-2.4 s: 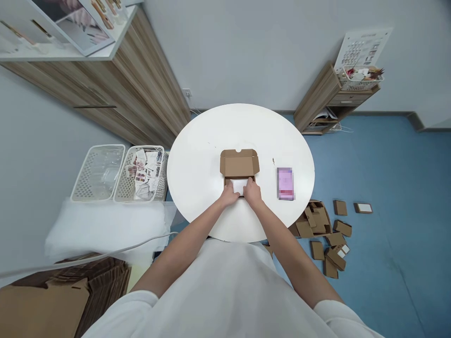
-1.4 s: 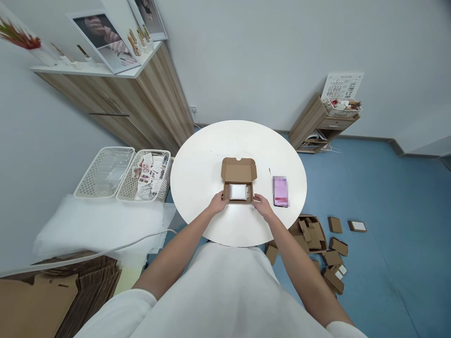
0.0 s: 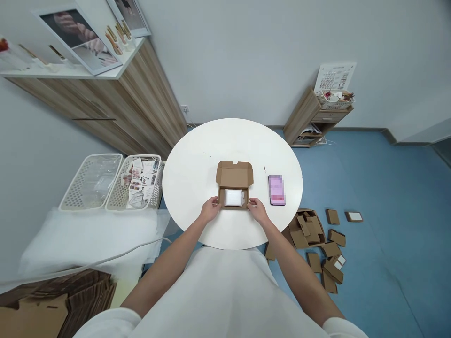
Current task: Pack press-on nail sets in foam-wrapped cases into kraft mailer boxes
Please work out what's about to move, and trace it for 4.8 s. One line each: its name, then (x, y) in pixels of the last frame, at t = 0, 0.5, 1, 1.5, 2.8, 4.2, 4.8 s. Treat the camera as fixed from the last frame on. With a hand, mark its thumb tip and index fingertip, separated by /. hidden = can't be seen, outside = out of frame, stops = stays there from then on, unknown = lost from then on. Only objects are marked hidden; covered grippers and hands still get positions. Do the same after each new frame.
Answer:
kraft mailer box: (234, 187) (234, 188) (234, 187) (234, 188) (233, 184) (233, 198) (233, 202)
left hand: (220, 204)/(217, 197) (219, 204)/(215, 197) (220, 206)/(218, 200) (215, 192)/(211, 187) (215, 182)/(219, 178) (219, 198)/(219, 193) (219, 207)/(218, 201)
right hand: (249, 204)/(249, 200) (250, 201)/(254, 196) (245, 206)/(249, 199) (252, 195)/(256, 190) (252, 186)/(248, 177) (249, 198)/(248, 193) (248, 207)/(248, 203)

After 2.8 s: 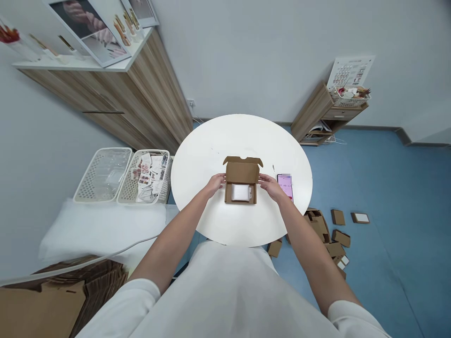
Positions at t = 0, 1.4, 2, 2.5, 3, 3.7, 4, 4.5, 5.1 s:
kraft mailer box: (242, 182) (242, 196) (241, 200) (241, 199) (241, 199) (239, 210) (238, 214) (241, 208) (242, 213)
left hand: (224, 180)/(228, 176) (228, 196)/(227, 190) (227, 205)/(227, 198) (227, 205)/(226, 198) (225, 212)/(225, 200) (225, 227)/(227, 213) (222, 223)/(225, 218) (223, 207)/(223, 209) (229, 224)/(229, 203)
right hand: (261, 185)/(257, 176) (258, 197)/(257, 192) (256, 206)/(257, 201) (256, 207)/(255, 201) (256, 213)/(256, 204) (255, 224)/(254, 212) (253, 229)/(252, 216) (258, 206)/(255, 209) (256, 216)/(255, 204)

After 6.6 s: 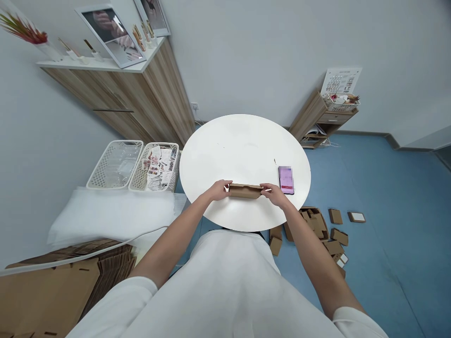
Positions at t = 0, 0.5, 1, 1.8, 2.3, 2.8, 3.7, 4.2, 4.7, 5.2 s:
kraft mailer box: (245, 192) (245, 191) (245, 192) (245, 192) (247, 195) (246, 199) (245, 200) (248, 200) (249, 197) (270, 215)
left hand: (231, 194)/(233, 183) (232, 185)/(231, 184) (231, 190)/(231, 185) (232, 189)/(229, 185) (232, 200)/(233, 192) (237, 208)/(231, 200) (230, 206)/(227, 203) (240, 207)/(233, 201) (243, 210)/(235, 198) (257, 217)/(256, 207)
right hand: (262, 192)/(260, 186) (262, 188)/(260, 187) (261, 193)/(261, 188) (263, 191)/(262, 187) (262, 201)/(262, 195) (257, 211)/(264, 202) (262, 209)/(262, 204) (261, 207)/(262, 199) (259, 209)/(262, 198) (278, 230)/(287, 223)

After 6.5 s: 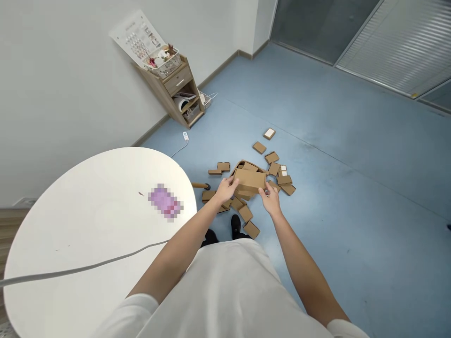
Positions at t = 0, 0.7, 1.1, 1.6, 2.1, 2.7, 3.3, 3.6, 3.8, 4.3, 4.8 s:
kraft mailer box: (249, 182) (229, 180) hidden hidden hidden hidden hidden hidden hidden hidden hidden
left hand: (237, 181)/(235, 178) (210, 219)/(207, 209) (158, 268)/(157, 256) outside outside outside outside outside outside outside outside
right hand: (260, 190)/(264, 183) (239, 208)/(238, 201) (188, 241)/(188, 232) outside outside outside outside outside outside outside outside

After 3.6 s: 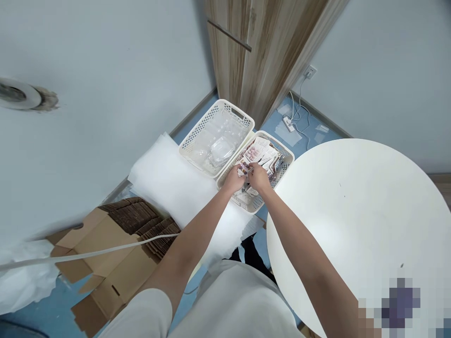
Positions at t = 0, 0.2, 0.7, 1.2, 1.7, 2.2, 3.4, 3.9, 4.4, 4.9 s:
press-on nail set card: (244, 170) (245, 167) (247, 167) (303, 249) outside outside outside outside outside outside
left hand: (244, 177)/(240, 165) (245, 177)/(241, 165) (245, 177)/(239, 167) (286, 234)/(286, 234) (347, 330)/(343, 303) outside/(364, 313) (361, 328)/(358, 298) (367, 331)/(358, 301) outside/(380, 320) outside/(380, 328)
right hand: (251, 174)/(247, 166) (252, 171)/(251, 164) (255, 174)/(256, 173) (295, 253)/(296, 236) outside/(366, 313) outside/(379, 327) outside/(379, 330) outside/(387, 334) outside/(378, 332) outside/(387, 322)

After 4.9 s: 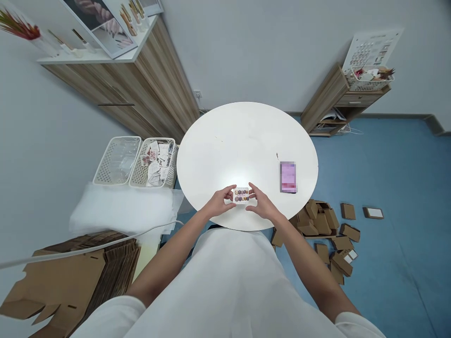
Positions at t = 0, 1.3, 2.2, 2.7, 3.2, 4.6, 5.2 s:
press-on nail set card: (242, 195) (203, 178) (185, 162) (181, 162) (182, 166) hidden hidden
left hand: (237, 205)/(238, 187) (203, 190)/(203, 175) (183, 171)/(188, 162) (185, 175)/(183, 163) (183, 200)/(181, 190) (103, 170)/(121, 169) (94, 177)/(113, 170)
right hand: (247, 208)/(249, 183) (215, 188)/(215, 175) (196, 173)/(197, 162) (195, 175)/(198, 161) (198, 190)/(198, 177) (131, 163)/(127, 159) (127, 166)/(125, 159)

